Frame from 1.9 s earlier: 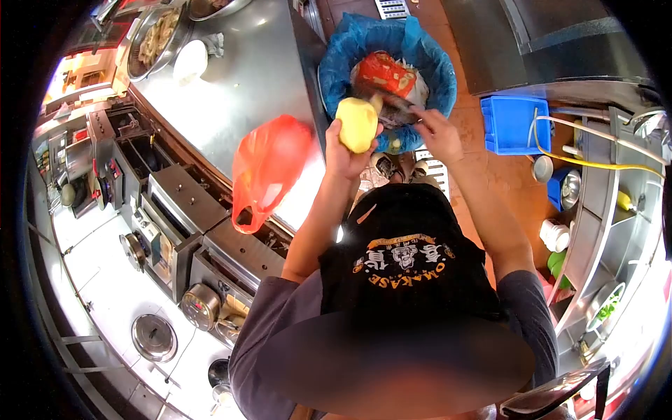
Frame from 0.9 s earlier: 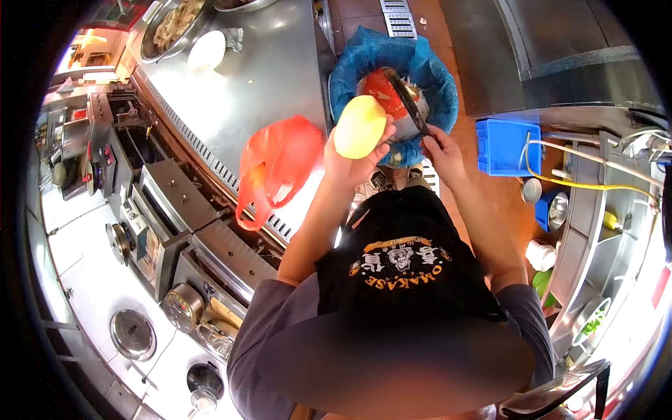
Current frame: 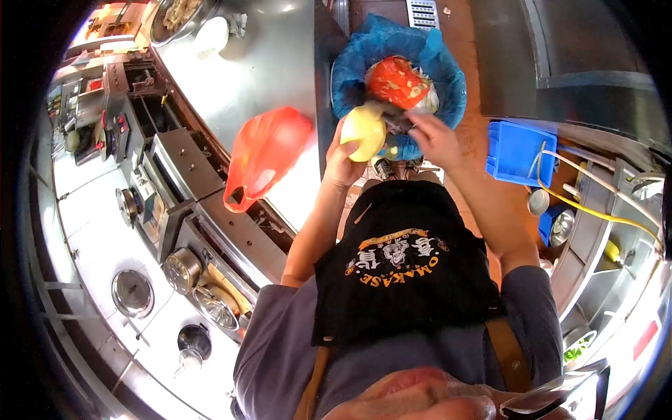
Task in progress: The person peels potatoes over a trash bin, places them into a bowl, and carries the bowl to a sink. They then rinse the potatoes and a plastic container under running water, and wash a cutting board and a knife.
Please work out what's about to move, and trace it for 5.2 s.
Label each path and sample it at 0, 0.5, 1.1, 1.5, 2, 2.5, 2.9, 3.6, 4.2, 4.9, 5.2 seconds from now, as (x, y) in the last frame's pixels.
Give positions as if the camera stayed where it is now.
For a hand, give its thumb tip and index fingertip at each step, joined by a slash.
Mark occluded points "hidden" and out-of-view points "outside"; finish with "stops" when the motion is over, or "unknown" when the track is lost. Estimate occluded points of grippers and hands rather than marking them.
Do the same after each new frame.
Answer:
black peeler knife: (386, 113) (412, 107) (383, 108) (381, 109) (404, 90) (396, 99) (380, 107) (441, 102) (457, 132) (449, 129) (444, 115)
large potato: (363, 132) (375, 126) (395, 118) (391, 115) (376, 116) (380, 119) (377, 124) (303, 55) (201, 46) (248, 72) (248, 72)
white bowl: (211, 37) (211, 37) (211, 37) (211, 37) (211, 37) (211, 37) (211, 37) (211, 37) (211, 37) (223, 56) (237, 75)
left hand: (356, 141)/(362, 111) (368, 133)/(366, 111) (383, 119)/(381, 97) (365, 114)/(385, 102) (364, 121)/(368, 101) (370, 124)/(363, 102) (349, 114)/(379, 107) (286, 56)/(315, 43) (193, 48)/(203, 44) (241, 44)/(243, 48) (269, 46)/(272, 50)
right hand: (413, 134)/(408, 116) (438, 128)/(435, 115) (434, 131)/(430, 111) (425, 129)/(422, 111) (439, 110)/(435, 97) (429, 122)/(424, 105) (426, 130)/(421, 112) (454, 128)/(454, 133) (469, 159)/(468, 163) (463, 151)/(463, 153) (461, 138)/(460, 136)

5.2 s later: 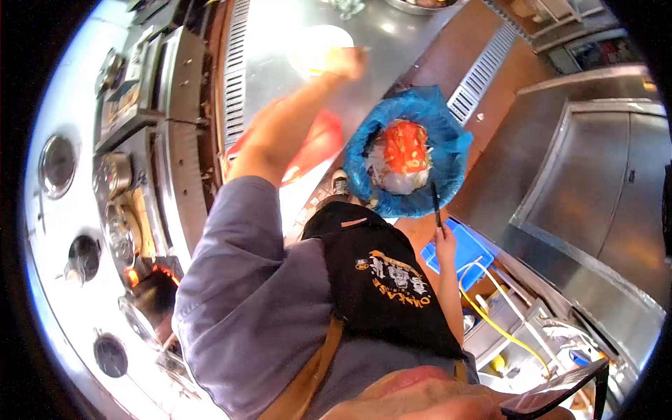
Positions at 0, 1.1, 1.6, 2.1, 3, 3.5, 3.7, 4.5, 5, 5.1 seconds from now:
black peeler knife: (436, 205) (428, 202) (441, 199) (434, 181) (411, 184) (414, 184) (431, 190) (428, 193) (428, 190) (418, 189)
small potato: hidden hidden (333, 157) (416, 190) (419, 181) (421, 182) (413, 189) (412, 187) (413, 185) (418, 185)
red plastic bag: (310, 144) (287, 130) (271, 130) stops
left hand: (368, 55)/(362, 58) (269, 130)/(262, 124) (316, 166)/(330, 133) (409, 177)/(423, 186) (409, 168)/(426, 181) stops
right hand: (438, 229)/(437, 226) (434, 226)/(433, 222) (437, 214)/(441, 199) (442, 215)/(445, 203) (432, 216)/(439, 202) (433, 218)/(439, 204) (433, 213)/(436, 203) (431, 219)/(434, 209) stops

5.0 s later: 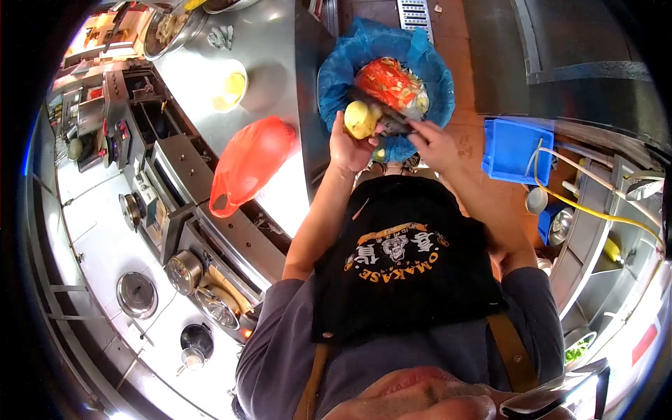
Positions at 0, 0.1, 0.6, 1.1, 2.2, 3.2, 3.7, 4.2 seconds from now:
black peeler knife: (382, 112) (360, 120) (386, 112) (403, 105) (393, 104) (372, 113) (398, 97) (398, 100)
left hand: (342, 110)/(366, 109) (343, 111)/(368, 110) (344, 111)/(370, 114) (339, 109)/(369, 110) (336, 112)/(370, 110) (345, 111)/(368, 110) (352, 111)/(365, 105) (365, 123)/(350, 109)
right hand: (413, 137)/(411, 121) (402, 140)/(398, 122) (412, 132)/(410, 114) (422, 130)/(421, 117) (422, 141)/(421, 129) (412, 128)/(409, 113) (426, 122)/(423, 106) (429, 123)/(426, 109)

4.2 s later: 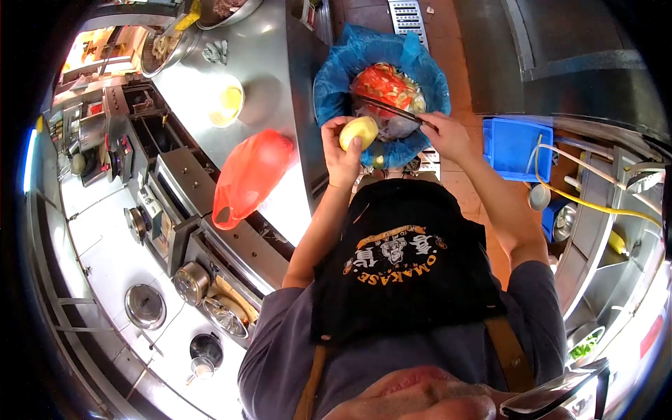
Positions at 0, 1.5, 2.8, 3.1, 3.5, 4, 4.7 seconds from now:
black peeler knife: (391, 108) (343, 141) (391, 127) (353, 125) (360, 121) (351, 126) (364, 124)
left hand: (358, 134)/(343, 121) (338, 127)/(358, 120) (327, 123)/(353, 115) (332, 120)/(354, 115) (331, 121)/(355, 116) (334, 124)/(358, 120) (333, 121)/(360, 119)
right hand: (423, 129)/(419, 115) (392, 153)/(381, 137) (422, 141)/(418, 132) (397, 139)/(392, 122) (401, 139)/(398, 122) (402, 140)/(396, 123) (406, 142)/(403, 127)

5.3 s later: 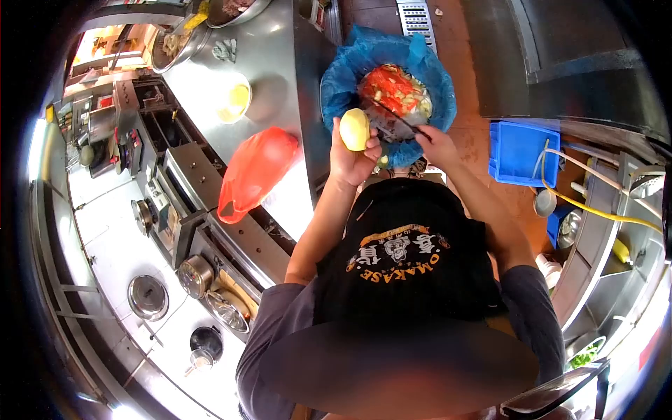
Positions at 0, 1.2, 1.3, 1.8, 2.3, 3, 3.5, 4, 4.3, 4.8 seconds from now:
black peeler knife: (397, 117) (379, 119) (362, 122) (394, 110) (406, 117) (419, 118) (401, 119) (403, 128) (395, 124) (330, 114)
small potato: (355, 129) (359, 128) (361, 132) (350, 129) (314, 122) hidden hidden hidden hidden hidden
red plastic bag: (258, 170) (258, 170) (258, 170) (258, 170) (258, 170) (243, 178) (260, 164) (263, 155) (259, 167) (257, 169)
left hand: (334, 122)/(363, 118) (342, 123)/(364, 117) (342, 124)/(365, 117) (332, 124)/(359, 118) (295, 120)/(320, 111) (200, 190)/(205, 184) (262, 146)/(271, 136) (257, 151)/(261, 146) (239, 176)/(241, 171) (271, 131)/(294, 112)
right hand: (417, 137)/(417, 127) (409, 144)/(406, 127) (402, 143)/(398, 126) (417, 135)/(416, 120) (430, 140)/(429, 137) (436, 139)/(434, 140) (422, 136)/(422, 140) (424, 148)/(422, 149) (418, 145)/(417, 144) (369, 134)/(361, 117)

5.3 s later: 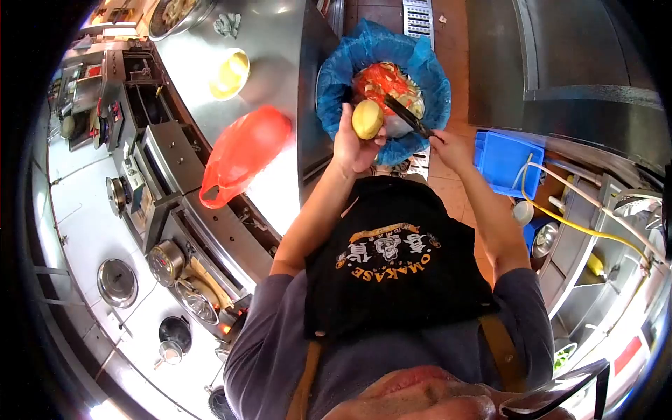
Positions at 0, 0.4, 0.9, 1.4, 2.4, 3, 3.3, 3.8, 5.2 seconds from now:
black peeler knife: (407, 115) (382, 113) (377, 114) (378, 112) (394, 111) (396, 114) (368, 111) (369, 116) (396, 107)
left hand: (344, 105)/(376, 108) (340, 109)/(366, 108) (337, 110)/(361, 107) (345, 114)/(366, 109) (340, 107)/(370, 110) (339, 104)/(372, 111) (335, 109)/(364, 106) (342, 110)/(366, 106) (348, 113)/(367, 113)
right hand: (429, 140)/(428, 130) (413, 136)/(410, 121) (409, 136)/(407, 119) (404, 136)/(404, 120) (410, 136)/(411, 124) (412, 146)/(412, 134) (403, 136)/(402, 118) (403, 141)/(401, 123) (419, 136)/(417, 119)

